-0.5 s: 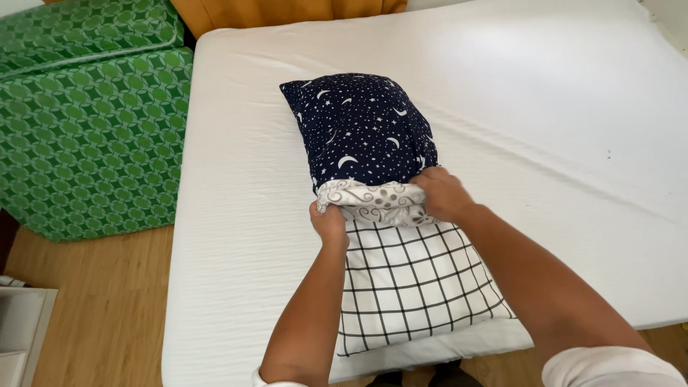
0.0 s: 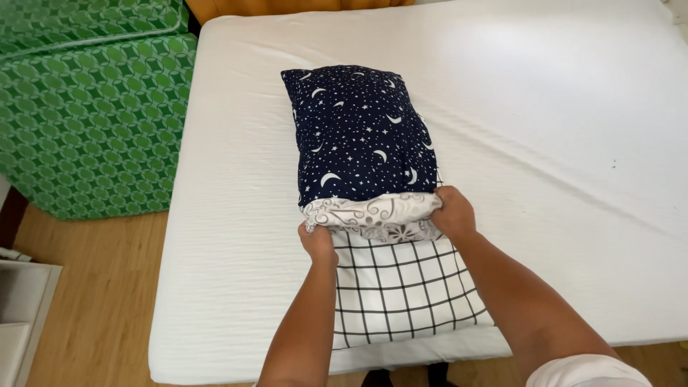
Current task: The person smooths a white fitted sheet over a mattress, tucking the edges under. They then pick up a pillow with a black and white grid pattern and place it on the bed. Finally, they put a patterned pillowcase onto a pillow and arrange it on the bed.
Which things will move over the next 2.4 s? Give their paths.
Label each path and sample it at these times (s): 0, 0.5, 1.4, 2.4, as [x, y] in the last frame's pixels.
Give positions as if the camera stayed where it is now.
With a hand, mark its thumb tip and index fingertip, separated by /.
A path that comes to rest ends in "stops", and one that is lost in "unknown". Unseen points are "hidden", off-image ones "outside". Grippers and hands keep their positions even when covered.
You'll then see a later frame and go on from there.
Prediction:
navy moon-and-star pillow with swirl-patterned pillowcase opening: [363, 151] [363, 155] [375, 152] [360, 184]
left hand: [319, 214]/[315, 216] [319, 202]/[328, 205] [340, 213]/[331, 221] [256, 226]/[287, 202]
right hand: [427, 213]/[431, 199] [452, 229]/[431, 197] [450, 161]/[451, 167] [437, 142]/[420, 138]

